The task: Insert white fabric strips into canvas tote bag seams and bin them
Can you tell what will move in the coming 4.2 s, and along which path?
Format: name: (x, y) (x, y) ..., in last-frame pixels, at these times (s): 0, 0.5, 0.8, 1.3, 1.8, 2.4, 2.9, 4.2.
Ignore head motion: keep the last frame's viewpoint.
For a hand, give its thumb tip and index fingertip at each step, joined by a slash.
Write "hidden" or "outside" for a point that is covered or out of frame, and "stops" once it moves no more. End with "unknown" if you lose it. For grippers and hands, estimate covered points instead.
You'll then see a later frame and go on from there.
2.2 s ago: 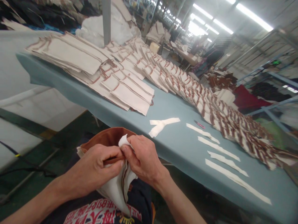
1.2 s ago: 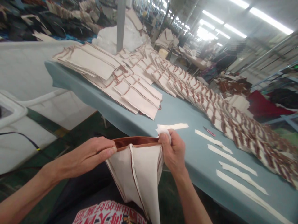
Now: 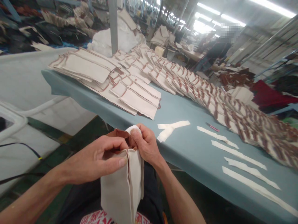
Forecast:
cream canvas tote bag with brown lining: (122, 180) (121, 180) (125, 174) (128, 177) (125, 177) (110, 162) (118, 172) (114, 173)
white fabric strip: (134, 130) (132, 131) (134, 129) (129, 130) (129, 130) (121, 174) (130, 165) (132, 170)
left hand: (127, 158)/(122, 164) (126, 156)/(119, 165) (120, 152)/(118, 161) (122, 154)/(118, 165) (123, 153)/(112, 164) (128, 154)/(125, 168) (124, 157)/(124, 171) (124, 160)/(113, 180)
right hand: (130, 129)/(132, 139) (127, 129)/(131, 139) (128, 128)/(133, 138) (123, 129)/(128, 138) (123, 131)/(126, 137) (123, 168)/(126, 178) (126, 165)/(134, 175) (124, 166)/(131, 174)

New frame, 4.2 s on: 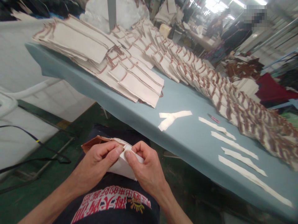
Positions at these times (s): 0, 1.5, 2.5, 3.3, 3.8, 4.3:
cream canvas tote bag with brown lining: (114, 159) (112, 156) (117, 169) (115, 162) (124, 167) (116, 166)
white fabric strip: (132, 157) (126, 164) (122, 179) (118, 174) (115, 187) (118, 183)
left hand: (124, 147)/(112, 165) (122, 153)/(126, 161) (108, 156)/(117, 170) (104, 151)/(113, 157) (108, 162)/(120, 166) (112, 155)/(108, 168)
right hand: (124, 152)/(131, 160) (124, 149)/(130, 161) (113, 163)/(124, 158) (106, 157)/(125, 155) (116, 169)/(124, 164) (127, 165)/(128, 166)

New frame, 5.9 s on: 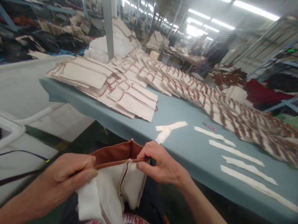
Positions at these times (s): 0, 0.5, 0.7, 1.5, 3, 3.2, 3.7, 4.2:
cream canvas tote bag with brown lining: (116, 184) (127, 185) (123, 188) (122, 185) (112, 186) (111, 186) (106, 192) (106, 193)
right hand: (137, 164)/(139, 166) (138, 165)/(142, 168) (135, 162)/(140, 165) (129, 164)/(130, 167) (121, 162)/(125, 163) (121, 160)/(124, 162) (119, 163)/(121, 165) (116, 169)/(120, 170)

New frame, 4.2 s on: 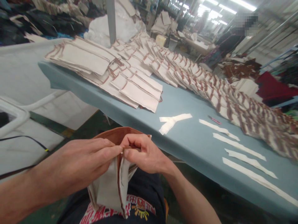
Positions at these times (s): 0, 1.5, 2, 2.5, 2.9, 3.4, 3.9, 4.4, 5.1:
cream canvas tote bag with brown lining: (113, 177) (117, 172) (118, 171) (140, 173) (127, 170) (128, 167) (133, 175) (132, 174) (136, 167)
right hand: (122, 156)/(125, 156) (140, 142)/(144, 152) (145, 140)/(149, 148) (121, 156)/(135, 158) (123, 167)/(136, 158) (142, 157)/(147, 159) (129, 172)/(140, 165) (132, 162)/(144, 160) (131, 139)/(135, 141)

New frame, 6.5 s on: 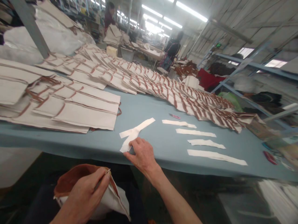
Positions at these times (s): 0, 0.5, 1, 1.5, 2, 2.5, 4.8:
cream canvas tote bag with brown lining: (95, 193) (102, 183) (107, 175) (109, 176) (111, 177) (114, 177) outside
white fabric strip: (136, 131) (136, 131) (136, 132) (135, 134) (138, 132) (140, 129) (86, 201)
left hand: (110, 173)/(109, 184) (116, 162)/(112, 174) (115, 157)/(115, 160) (123, 157)/(128, 149) (121, 157)/(125, 153) (127, 145)/(132, 137) (56, 208)/(82, 197)
right hand: (126, 152)/(130, 146) (121, 156)/(127, 146) (129, 144)/(129, 150) (135, 134)/(135, 142) (149, 124)/(146, 128) (152, 118)/(150, 123) (106, 187)/(108, 192)

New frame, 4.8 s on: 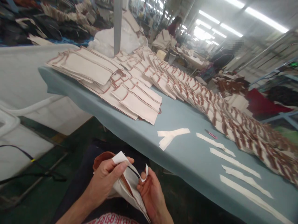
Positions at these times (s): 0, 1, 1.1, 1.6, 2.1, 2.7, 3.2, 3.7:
cream canvas tote bag with brown lining: (122, 184) (125, 188) (123, 189) (107, 190) (110, 186) (112, 181) stops
white fabric strip: hidden hidden (124, 161) (114, 163) (115, 164) hidden hidden hidden
white fabric strip: (132, 168) (137, 166) (140, 166) (123, 183) (131, 183) (127, 184) (126, 183) (126, 181)
left hand: (128, 162)/(131, 164) (131, 172)/(132, 172) (123, 171)/(122, 176) (103, 197)/(97, 210) (113, 179)/(108, 194) (126, 170)/(114, 190) (127, 169)/(111, 190) (124, 173)/(121, 189)
right hand: (147, 165)/(143, 170) (140, 164)/(135, 165) (144, 160)/(137, 165) (123, 171)/(122, 178) (128, 179)/(129, 186) (127, 174)/(125, 183) (124, 173)/(124, 180) (125, 171)/(126, 176)

